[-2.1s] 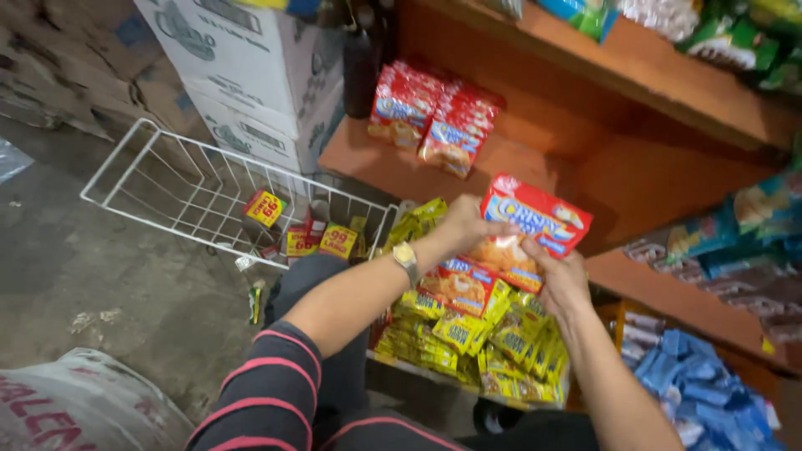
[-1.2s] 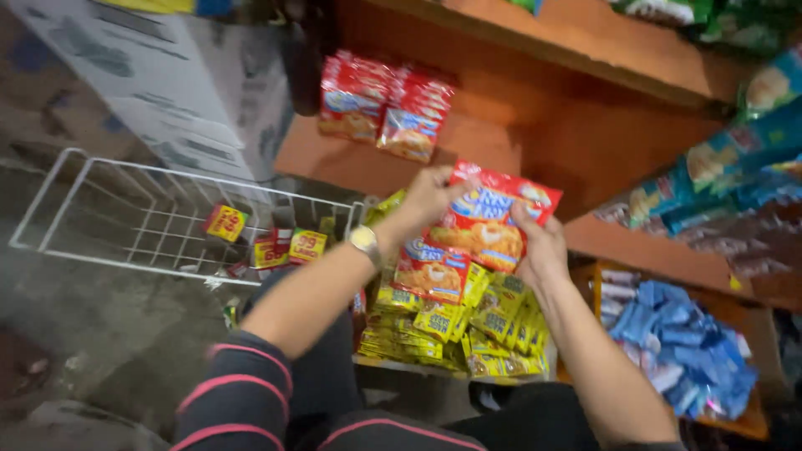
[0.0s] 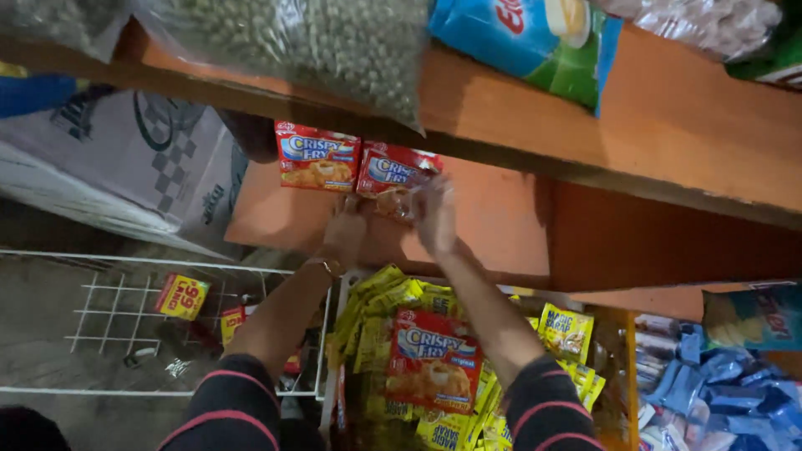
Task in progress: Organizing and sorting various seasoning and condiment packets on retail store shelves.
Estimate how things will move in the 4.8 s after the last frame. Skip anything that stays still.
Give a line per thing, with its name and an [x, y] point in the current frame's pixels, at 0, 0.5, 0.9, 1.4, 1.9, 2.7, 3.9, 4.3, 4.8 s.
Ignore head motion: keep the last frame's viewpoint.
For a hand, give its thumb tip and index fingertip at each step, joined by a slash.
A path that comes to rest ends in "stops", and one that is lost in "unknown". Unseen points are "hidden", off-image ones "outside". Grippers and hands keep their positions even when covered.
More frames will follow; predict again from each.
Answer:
red Crispy Fry packet: [434, 361] [434, 361] [434, 361] [434, 361] [434, 361] [434, 361] [522, 316] [537, 299] [606, 295]
left hand: [362, 223]/[370, 201] [375, 225]/[373, 209] [383, 221]/[383, 197] [326, 197]/[319, 169] [323, 199]/[319, 170] [403, 198]/[414, 169] [458, 337]/[453, 309] [475, 335]/[478, 306] [460, 307]/[434, 248]
right hand: [411, 199]/[420, 179] [415, 219]/[393, 192] [413, 226]/[399, 204] [401, 227]/[391, 209] [420, 233]/[398, 214] [426, 226]/[440, 198] [587, 325]/[582, 320] [534, 349]/[529, 315] [578, 347]/[592, 310]

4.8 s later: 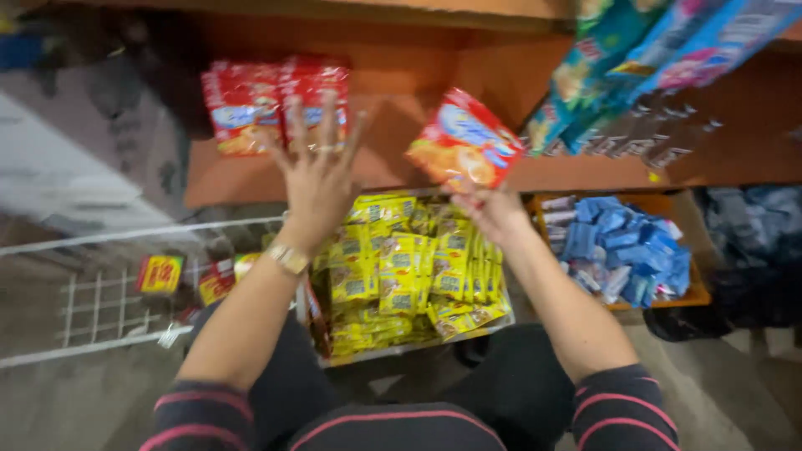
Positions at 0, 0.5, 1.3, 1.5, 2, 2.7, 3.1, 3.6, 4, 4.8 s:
red Crispy Fry packet: [466, 144] [419, 175] [411, 179] [405, 178] [406, 184] [396, 194] [385, 200] [340, 133] [308, 129] [292, 116]
left hand: [366, 174]/[328, 123] [398, 201]/[400, 180] [397, 222]/[391, 205] [392, 219]/[386, 204] [395, 211]/[382, 199] [391, 194]/[388, 182] [374, 180]/[374, 177] [277, 129]/[214, 97] [223, 157]/[175, 99] [232, 170]/[210, 103]
right hand: [462, 190]/[466, 163] [431, 213]/[426, 191] [414, 209]/[414, 187] [408, 217]/[406, 189] [403, 215]/[406, 189] [406, 212]/[409, 188] [417, 197]/[417, 181] [389, 112]/[390, 115] [345, 110]/[345, 114] [311, 147]/[308, 137]

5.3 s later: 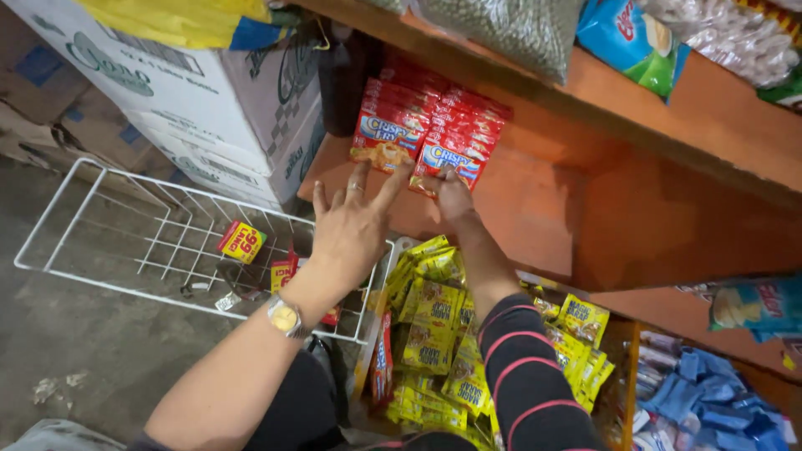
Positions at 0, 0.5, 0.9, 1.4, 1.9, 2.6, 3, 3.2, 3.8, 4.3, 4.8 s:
red Crispy Fry packet: [447, 167] [464, 222] stops
red Crispy Fry packet: [381, 360] [381, 360] [381, 360] [381, 360] [457, 348] [551, 295] [554, 287] [548, 287] [544, 292] [538, 299] [527, 313]
left hand: [377, 217]/[403, 160] [375, 241]/[379, 186] [349, 236]/[328, 213] [376, 325]/[393, 323] [465, 359]/[465, 345] [531, 333]/[531, 314] [535, 346]/[538, 322] [534, 344]/[537, 323] [539, 343]/[536, 320] [544, 334]/[541, 317] [544, 326]/[543, 310]
right hand: [426, 183]/[429, 182] [546, 272]/[541, 253] [595, 392]/[593, 366] [617, 381]/[623, 361] [513, 431]/[501, 378] [552, 354]/[554, 328] [549, 355]/[555, 322] [540, 351]/[551, 320] [545, 344]/[557, 319] [547, 344]/[557, 320] [554, 340]/[562, 318]

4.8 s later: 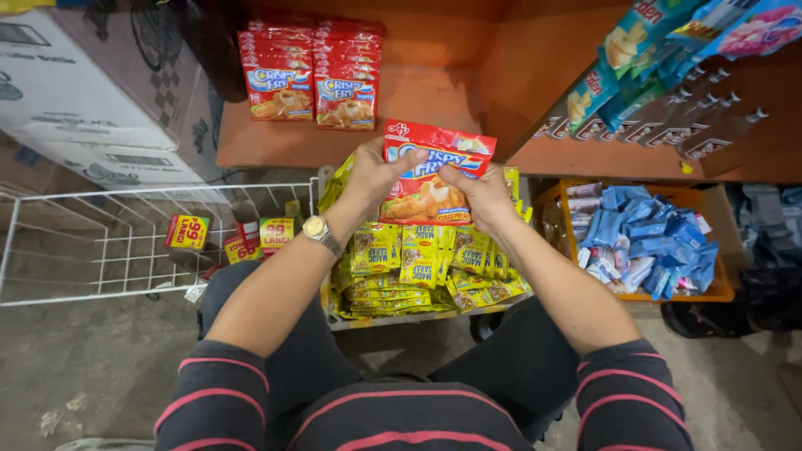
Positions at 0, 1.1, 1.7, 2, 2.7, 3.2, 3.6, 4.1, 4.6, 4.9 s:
red Crispy Fry packet: [432, 173] [434, 163] [442, 141] [438, 132] [444, 140] [440, 152] [438, 156] [440, 165] [442, 150] [335, 113]
left hand: [424, 156]/[423, 147] [418, 162]/[417, 151] [423, 175]/[419, 167] [424, 171]/[419, 163] [431, 175]/[427, 159] [430, 168]/[426, 153] [423, 148]/[420, 144] [424, 154]/[422, 142] [413, 173]/[413, 158] [311, 145]/[308, 136]
right hand: [443, 170]/[445, 153] [437, 173]/[441, 153] [444, 178]/[443, 162] [441, 178]/[439, 157] [437, 180]/[442, 154] [442, 176]/[446, 155] [447, 167]/[447, 153] [463, 155]/[459, 145] [448, 179]/[446, 167] [463, 176]/[455, 164]

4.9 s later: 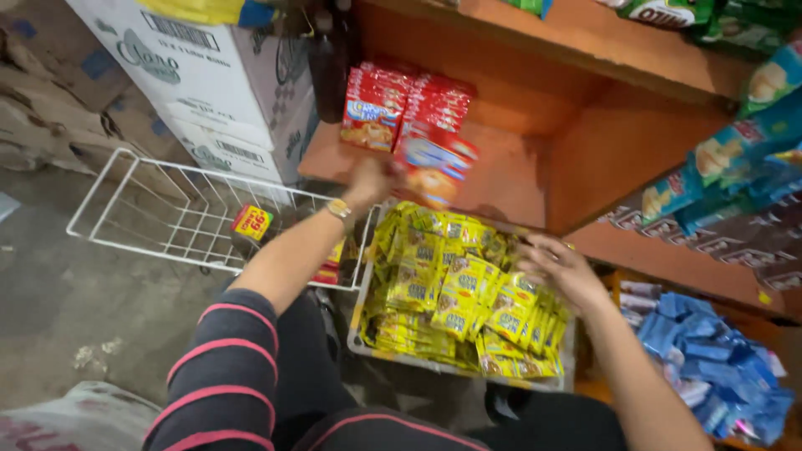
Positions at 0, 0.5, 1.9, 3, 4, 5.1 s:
red Crispy Fry packet: [434, 164] [361, 113] [385, 126] stops
left hand: [402, 185]/[401, 176] [341, 132]/[338, 123] [313, 130]/[302, 111] [433, 171]/[426, 167] [402, 217]/[399, 197] [492, 241]/[494, 219]
right hand: [535, 251]/[529, 238] [507, 276]/[498, 264] [515, 255]/[507, 245] [506, 191]/[502, 166] [596, 288]/[589, 288] [539, 263]/[531, 252]

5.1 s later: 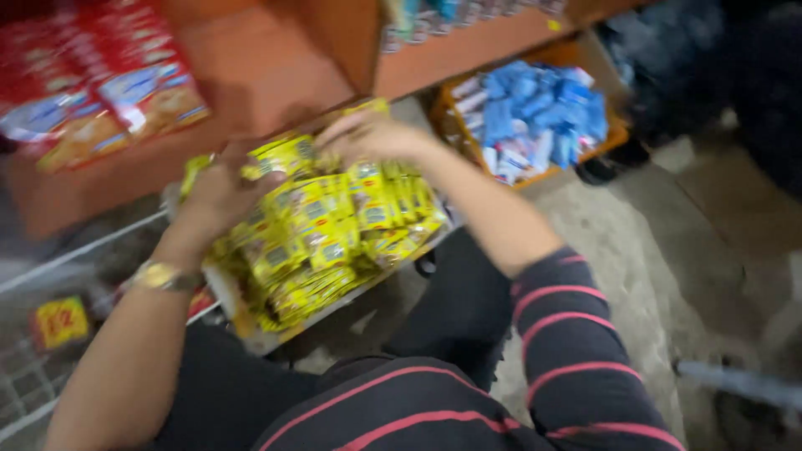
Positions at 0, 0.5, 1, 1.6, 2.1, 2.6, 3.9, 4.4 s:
bundle of yellow Magic Sarap sachets: [382, 190] [382, 190] [357, 178] [356, 156] [366, 175] [366, 204] stops
strip of yellow Magic Sarap sachets: [325, 222] [325, 222] [325, 222] [325, 222] [325, 222] [331, 223] [314, 163] [341, 119]
left hand: [273, 179]/[261, 151] [225, 200]/[185, 140] [237, 209]/[211, 158] [291, 232]/[275, 186] [282, 236]/[266, 202] [329, 219]/[324, 160] [280, 130]/[245, 116] [311, 179]/[304, 172]
right hand: [339, 157]/[326, 151] [380, 126]/[390, 115] [356, 171]/[373, 108] [366, 159]/[366, 113] [376, 164]/[374, 111] [358, 177]/[353, 171] [321, 180]/[304, 155] [347, 103]/[332, 103]

